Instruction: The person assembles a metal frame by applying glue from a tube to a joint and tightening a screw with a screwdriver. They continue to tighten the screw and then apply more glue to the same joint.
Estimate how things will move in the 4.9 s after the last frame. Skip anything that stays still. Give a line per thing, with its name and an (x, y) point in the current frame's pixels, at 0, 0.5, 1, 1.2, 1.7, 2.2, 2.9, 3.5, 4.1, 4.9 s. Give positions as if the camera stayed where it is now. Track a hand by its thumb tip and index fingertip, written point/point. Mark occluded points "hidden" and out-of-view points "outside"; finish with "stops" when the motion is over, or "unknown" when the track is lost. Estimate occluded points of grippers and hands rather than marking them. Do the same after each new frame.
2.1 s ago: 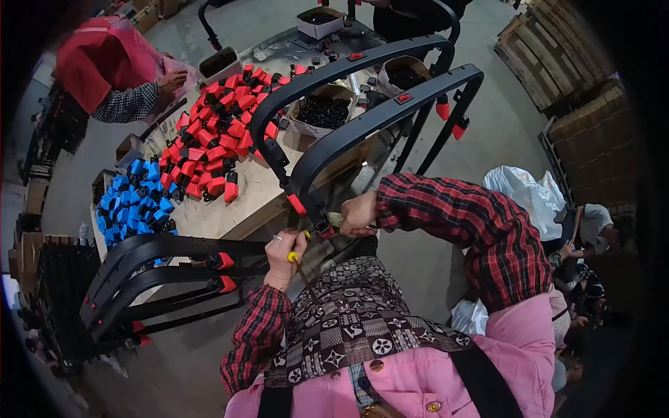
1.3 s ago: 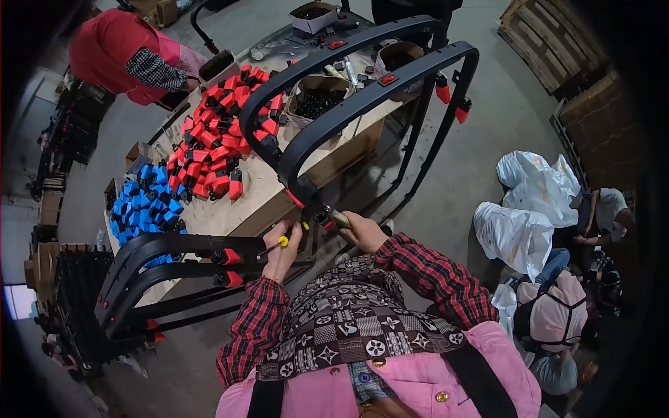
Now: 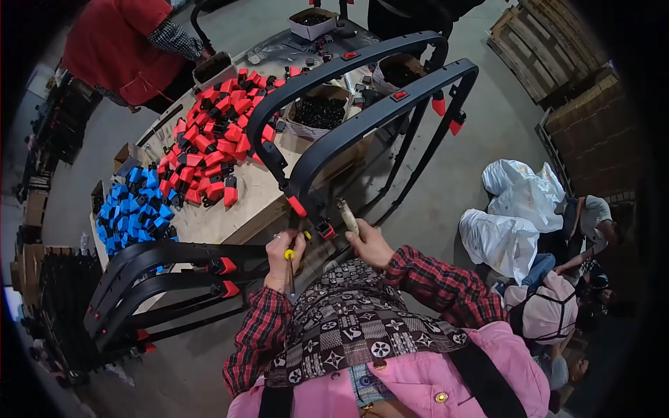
ratchet wrench with pale taped handle: (350, 222) (341, 228) (339, 220) (334, 217) (343, 228) (341, 227) (346, 208) (339, 228) (338, 219) (342, 229)
right hand: (347, 235)/(351, 230) (342, 237)/(345, 227) (349, 233)/(360, 233) (342, 233)/(358, 230) (346, 240)/(349, 230) (353, 241)/(355, 233) (342, 222)/(346, 219) (348, 240)/(351, 233) stops

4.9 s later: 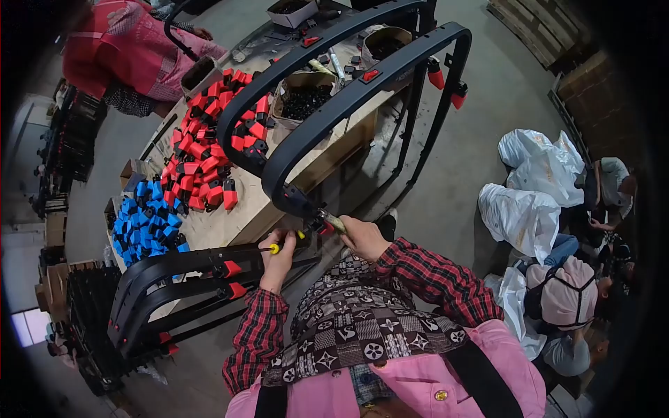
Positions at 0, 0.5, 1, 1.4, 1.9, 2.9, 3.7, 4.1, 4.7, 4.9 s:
right hand: (342, 235)/(345, 225) (345, 239)/(348, 229) (338, 244)/(342, 234) (329, 240)/(338, 245) (345, 234)/(349, 226) (341, 231)/(346, 228) (338, 239)/(342, 229) (346, 239)/(348, 231) (337, 235)/(349, 236) (337, 237)/(343, 227)

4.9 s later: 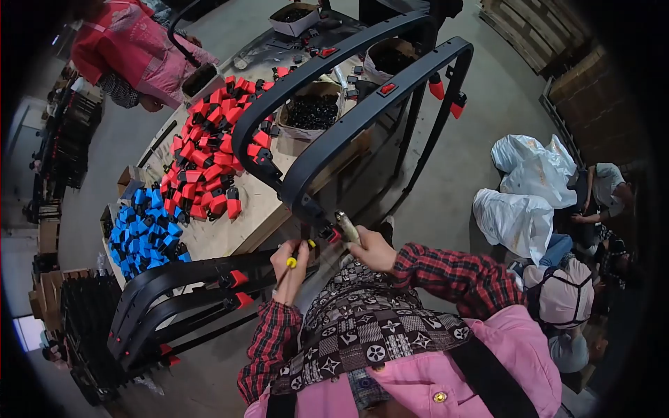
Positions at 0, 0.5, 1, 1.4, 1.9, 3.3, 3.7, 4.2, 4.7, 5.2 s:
yellow and black screwdriver: (292, 261) (281, 251) (288, 260) (293, 262) (288, 258) (298, 267) (289, 259) (281, 252) (279, 251) (289, 261)
ratchet wrench with pale taped handle: (349, 231) (342, 233) (340, 231) (336, 226) (349, 235) (339, 231) (349, 231) (345, 237) (340, 232) (341, 230)
right hand: (348, 244)/(353, 235) (347, 244)/(350, 234) (353, 246)/(354, 238) (347, 248)/(358, 246) (352, 244)/(356, 237) (344, 249)/(352, 252) (345, 242)/(351, 237) (345, 248)/(347, 240) (343, 245)/(347, 233) (353, 243)/(355, 237)

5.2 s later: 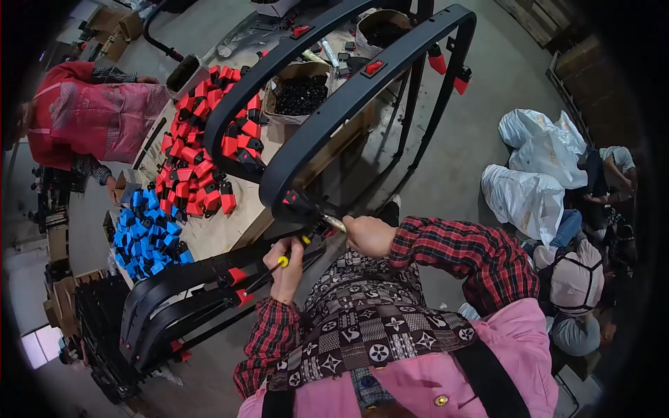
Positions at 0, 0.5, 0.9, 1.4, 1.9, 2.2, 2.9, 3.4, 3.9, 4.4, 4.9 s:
yellow and black screwdriver: (283, 260) (288, 263) (285, 258) (314, 287) (456, 205) (522, 173) (473, 144) (520, 92) (520, 70) (512, 73) (504, 69)
ratchet wrench with pale taped handle: (337, 224) (331, 221) (358, 206) (384, 250) (470, 203) (522, 166) (512, 137) (513, 84) (515, 69) (512, 82) (499, 103)
left hand: (296, 240)/(295, 241) (296, 240)/(293, 238) (298, 243)/(298, 243) (336, 282)/(337, 278) (468, 222)/(467, 212) (525, 189)/(517, 177) (484, 152)/(480, 148) (519, 96)/(511, 75) (531, 88)/(519, 68) (521, 99)/(494, 82) (512, 118)/(496, 110)
right hand: (350, 238)/(352, 230) (336, 238)/(341, 242) (345, 223)/(345, 221) (375, 262)/(373, 254) (468, 214)/(459, 202) (521, 172)/(514, 168) (512, 141)/(505, 137) (516, 87)/(501, 80) (518, 72)/(509, 73) (511, 72)/(500, 72) (503, 72)/(492, 71)

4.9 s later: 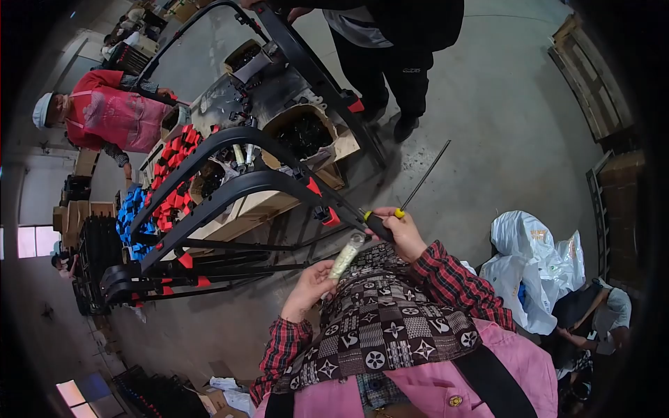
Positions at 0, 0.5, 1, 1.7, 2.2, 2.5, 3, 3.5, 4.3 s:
yellow and black screwdriver: (397, 213) (359, 210) (354, 198) (349, 189) (356, 190) (355, 191) (352, 187) (349, 183) (348, 183)
ratchet wrench with pale taped handle: (344, 259) (311, 258) (303, 226) (306, 231) (312, 241) (315, 242) (321, 231) (320, 237) (317, 240)
left hand: (337, 283)/(338, 263) (312, 264)/(315, 263) (307, 214)/(308, 215) (301, 213)/(310, 220) (310, 240)/(314, 229) (310, 235)/(317, 229) (327, 235)/(318, 226) (325, 235)/(324, 228) (323, 244)/(319, 232)
right hand: (385, 219)/(375, 212) (345, 213)/(344, 204) (343, 205)/(338, 197) (337, 207)/(336, 198) (340, 208)/(338, 201) (340, 208)/(338, 201) (337, 207)/(338, 202) stops

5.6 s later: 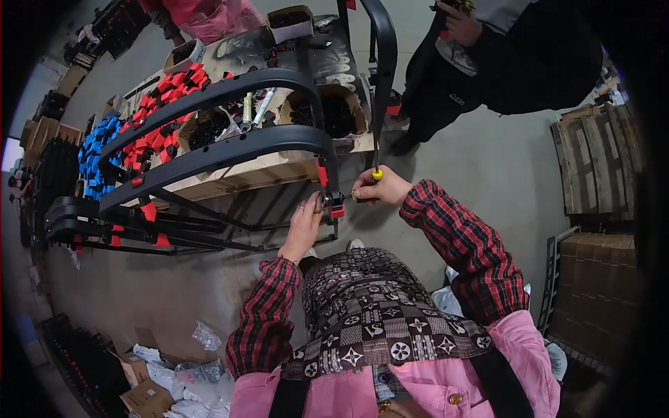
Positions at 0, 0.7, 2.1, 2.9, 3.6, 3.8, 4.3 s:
ratchet wrench with pale taped handle: (319, 203) (322, 216) (322, 208) (323, 219) (321, 205) (311, 193) (323, 217)
left hand: (320, 211)/(316, 192) (327, 217)/(323, 229) (323, 217)/(318, 209) (330, 223)/(327, 228) (322, 209)/(323, 195) (311, 203)/(310, 197) (330, 228)/(323, 228)

